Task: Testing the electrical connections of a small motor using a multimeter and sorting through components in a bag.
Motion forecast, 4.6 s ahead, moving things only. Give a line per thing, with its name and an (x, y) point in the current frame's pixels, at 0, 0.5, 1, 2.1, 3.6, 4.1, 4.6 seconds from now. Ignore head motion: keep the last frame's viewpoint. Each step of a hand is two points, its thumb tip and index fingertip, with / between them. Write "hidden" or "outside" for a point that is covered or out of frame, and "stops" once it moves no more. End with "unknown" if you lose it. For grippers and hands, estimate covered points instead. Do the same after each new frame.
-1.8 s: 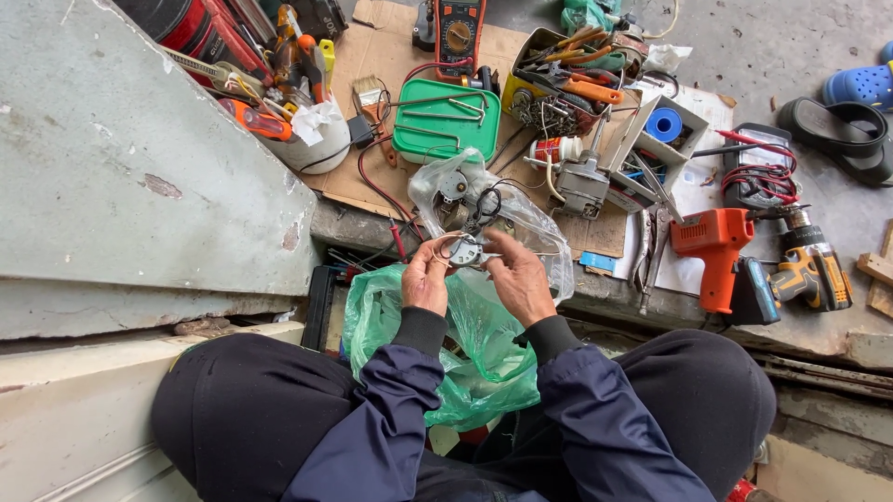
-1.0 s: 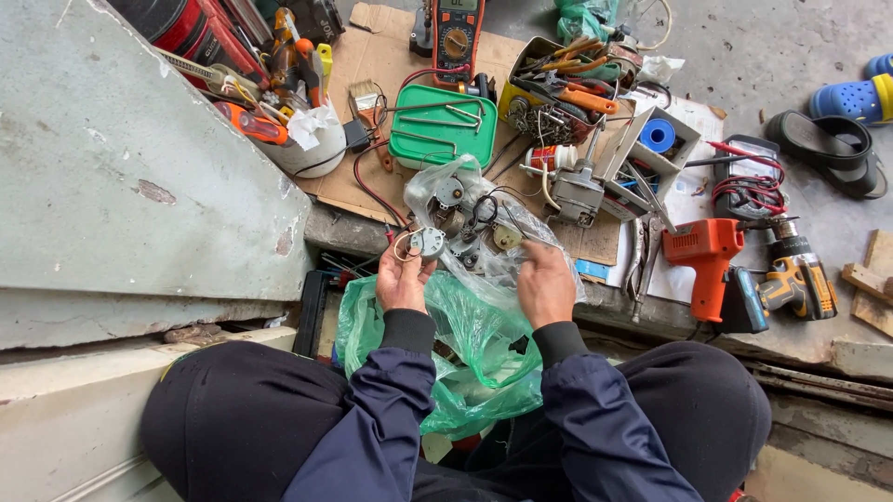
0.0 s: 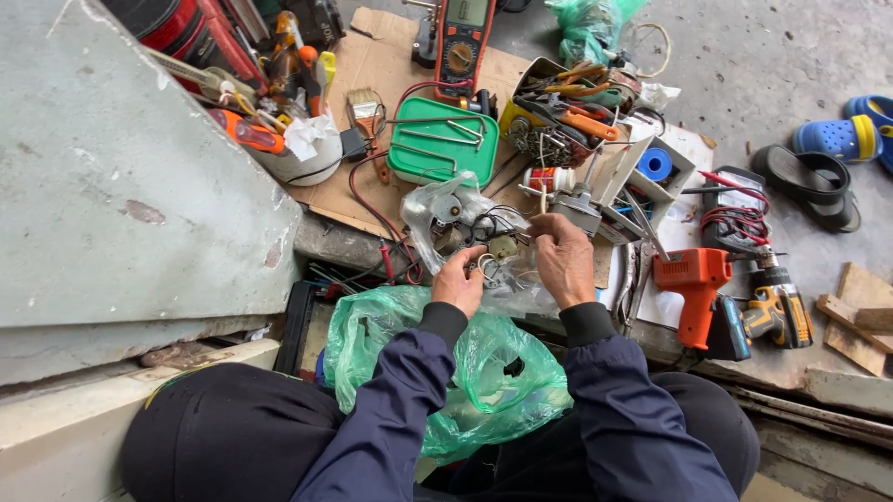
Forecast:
small round grey motor with two wires: hidden hidden hidden (492, 227) (513, 160) (503, 169) (468, 172)
clear plastic bag of components: (477, 240) (472, 239) (484, 242) (480, 242) (505, 264) stops
left hand: (478, 274)/(484, 251) (490, 251)/(493, 226) (479, 237)/(485, 212) (497, 236)/(488, 222) (501, 168)/(484, 148) (506, 142)/(495, 149) (462, 126)/(483, 143)
right hand: (548, 242)/(525, 221) (542, 252)/(532, 239) (514, 269)/(501, 261) (543, 252)/(525, 238) (543, 174)/(532, 154) (510, 176)/(526, 151) (549, 182)/(544, 168)

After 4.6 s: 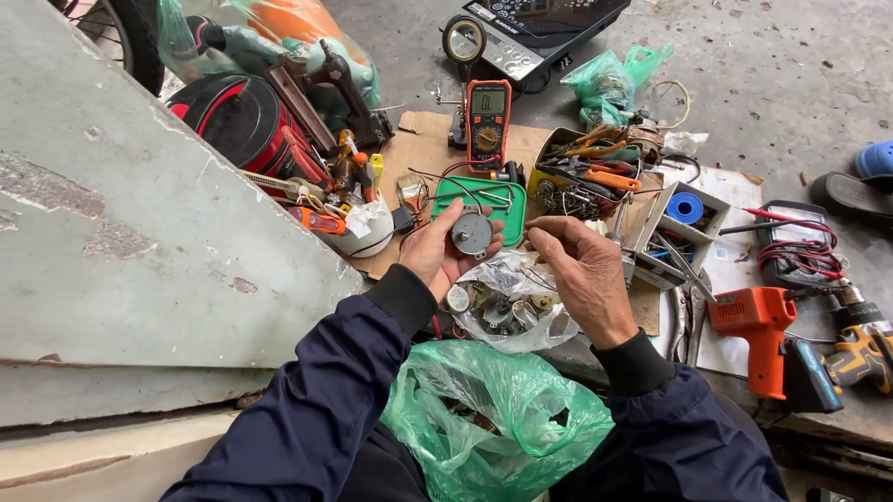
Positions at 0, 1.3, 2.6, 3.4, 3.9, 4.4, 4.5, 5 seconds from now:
small round grey motor with two wires: (472, 233) (497, 250) (484, 246) (484, 247) (480, 241) (429, 222) (427, 215) (403, 211)
clear plastic bag of components: (511, 303) (511, 303) (511, 303) (511, 303) (511, 303) (483, 298) (472, 298) (483, 297)
left hand: (460, 198)/(483, 208) (490, 220)/(493, 237) (476, 208)/(490, 238) (477, 209)/(488, 241) (471, 207)/(480, 234) (430, 191)/(426, 203) (425, 187)/(422, 199) (401, 181)/(402, 194)
right hand: (533, 234)/(529, 223) (521, 232)/(511, 245) (515, 246)/(509, 239) (513, 250)/(509, 243) (528, 243)/(519, 237) (547, 300)/(543, 293) (519, 295)/(514, 284) (463, 276)/(466, 275)

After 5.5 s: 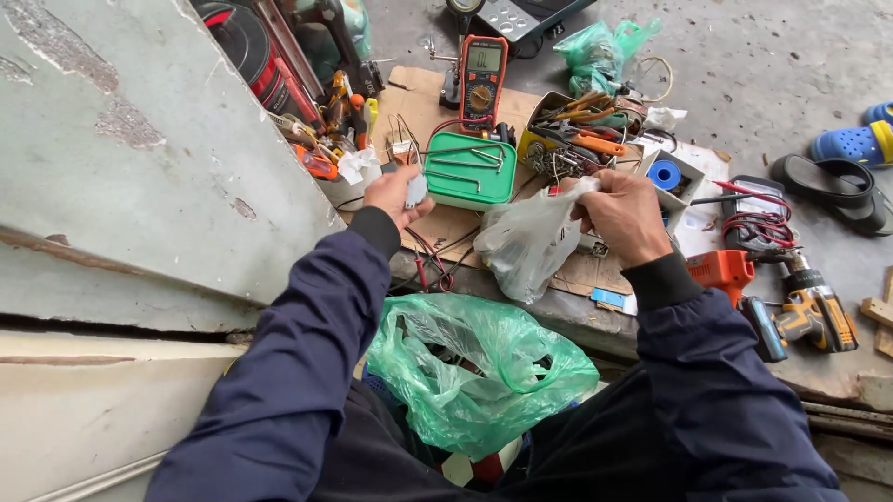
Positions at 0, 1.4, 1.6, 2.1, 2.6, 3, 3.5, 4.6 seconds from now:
small round grey motor with two wires: (414, 190) (385, 208) stops
clear plastic bag of components: (530, 240) (519, 231) (517, 229) (506, 240) (473, 247) (521, 218) (518, 242) (528, 244)
left hand: (417, 165)/(412, 175) (512, 198)/(508, 197) (473, 186)/(467, 187) (525, 189)/(529, 189) (536, 220)/(526, 256) (543, 177)/(539, 230) (510, 181)/(505, 192) (552, 234)/(554, 187)
right hand: (572, 190)/(574, 202) (550, 171)/(547, 160) (573, 164)/(572, 151) (522, 183)/(517, 169) (518, 193)/(510, 183) (545, 241)/(534, 216) (534, 224)/(541, 231) (539, 214)/(547, 243)

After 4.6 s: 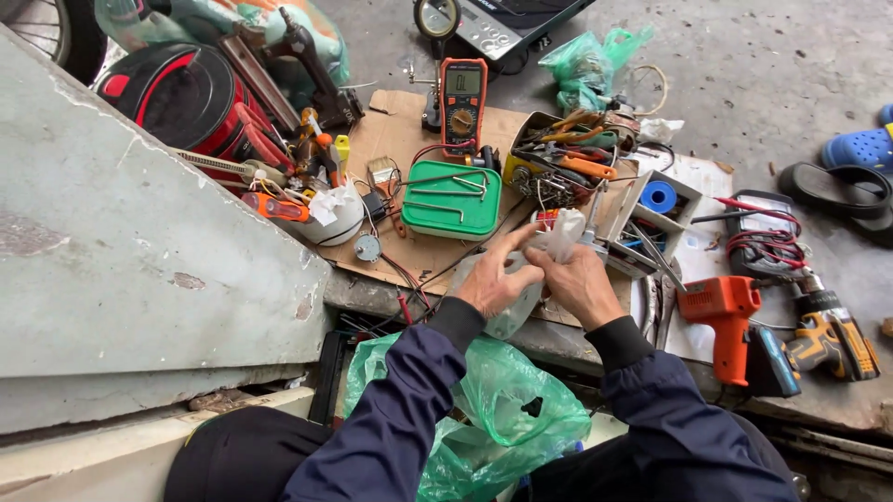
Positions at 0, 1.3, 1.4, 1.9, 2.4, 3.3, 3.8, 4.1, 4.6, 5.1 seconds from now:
clear plastic bag of components: (509, 286) (524, 295) (526, 293) (533, 290) (530, 297) (516, 302) stops
red multimeter probe with lead: (405, 308) (405, 308) (405, 308) (405, 308) (415, 309) (382, 251) (420, 229) (431, 298) (433, 284) (437, 254)
black multimeter probe with lead: hidden (437, 297) (437, 297) hidden hidden (369, 209) (412, 318) (421, 301) (437, 270) (456, 234)
left hand: (535, 274)/(536, 222) (437, 304)/(422, 280) (436, 308)/(421, 282) (406, 272)/(398, 278) (422, 287)/(415, 288) (380, 212)/(374, 223) (400, 199)/(407, 211) (453, 281)/(447, 276) (434, 232)/(448, 207) (501, 301)/(527, 275)
right hand: (520, 253)/(530, 283) (586, 262)/(586, 282) (589, 262)/(587, 282) (593, 266)/(590, 289) (593, 276)/(594, 292) (559, 301)/(587, 264) (428, 277)/(426, 287) (550, 166)/(527, 181) (536, 236)/(556, 208) (472, 235)/(451, 234)

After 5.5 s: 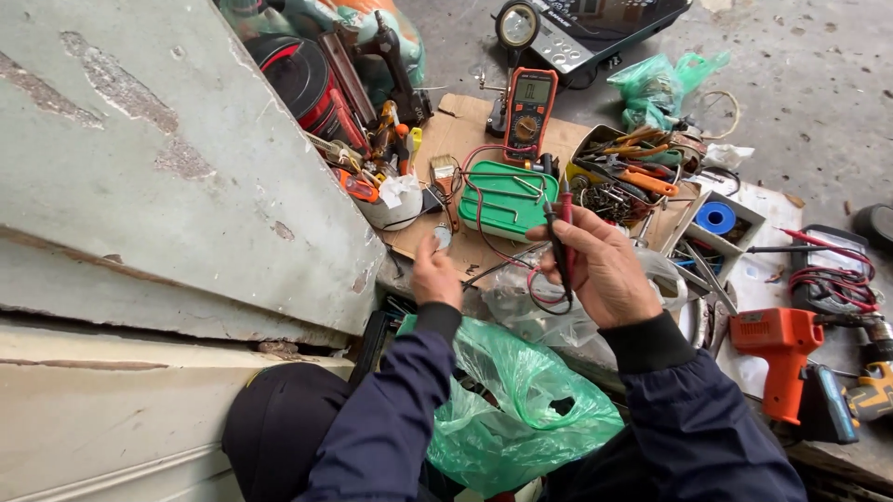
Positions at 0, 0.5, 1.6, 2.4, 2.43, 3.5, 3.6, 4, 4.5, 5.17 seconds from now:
small round grey motor with two wires: (441, 237) (437, 233) (529, 240) hidden hidden (507, 221) (508, 227) (521, 227) (515, 236) (479, 253)
red multimeter probe with lead: (568, 234) (560, 232) (593, 197) (540, 205) (538, 204) (550, 191) (553, 189) (542, 189) (529, 197) (511, 244)
black multimeter probe with lead: (555, 244) (554, 250) (603, 206) (553, 212) (552, 211) (588, 197) (590, 194) (574, 197) (560, 205) (613, 212)
left hand: (439, 257)/(433, 231) (452, 246)/(423, 231) (527, 255)/(515, 211) (519, 152)/(518, 155) (519, 154)/(518, 156) (515, 167)/(508, 163) (518, 171)/(511, 168) (523, 174)/(518, 168) (524, 178)/(513, 177) (507, 200)/(496, 198)
right hand: (559, 222)/(552, 207) (550, 223)/(548, 216) (567, 194)/(566, 200) (524, 215)/(527, 222) (524, 217)/(527, 222) (560, 186)/(548, 201) (563, 182)/(550, 198) (551, 186)/(539, 201) (538, 193)/(527, 206) (632, 161)/(629, 151)

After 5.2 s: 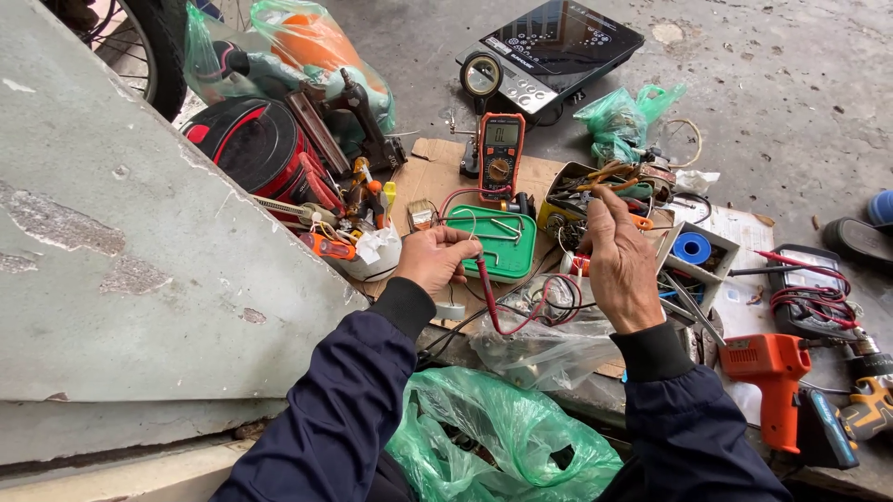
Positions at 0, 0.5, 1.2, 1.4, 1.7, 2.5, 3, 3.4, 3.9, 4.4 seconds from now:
red multimeter probe with lead: (487, 289) (469, 308) (467, 309) (467, 310) (467, 311) (466, 316) (465, 318) stops
black multimeter probe with lead: (583, 254) (550, 257) (537, 257) (537, 256) (535, 256) (533, 258) stops
left hand: (478, 245)/(468, 242) (486, 264)/(486, 263) (485, 268)/(484, 268) (482, 271)/(482, 270) (479, 273)/(480, 272) (477, 277)/(477, 278) stops
right hand: (595, 204)/(593, 191) (521, 251)/(511, 223) (515, 243)/(507, 236) (521, 240)/(511, 233) (526, 244)/(514, 239) (526, 246)/(513, 243) (531, 250)/(517, 247) (537, 248)/(520, 246) stops

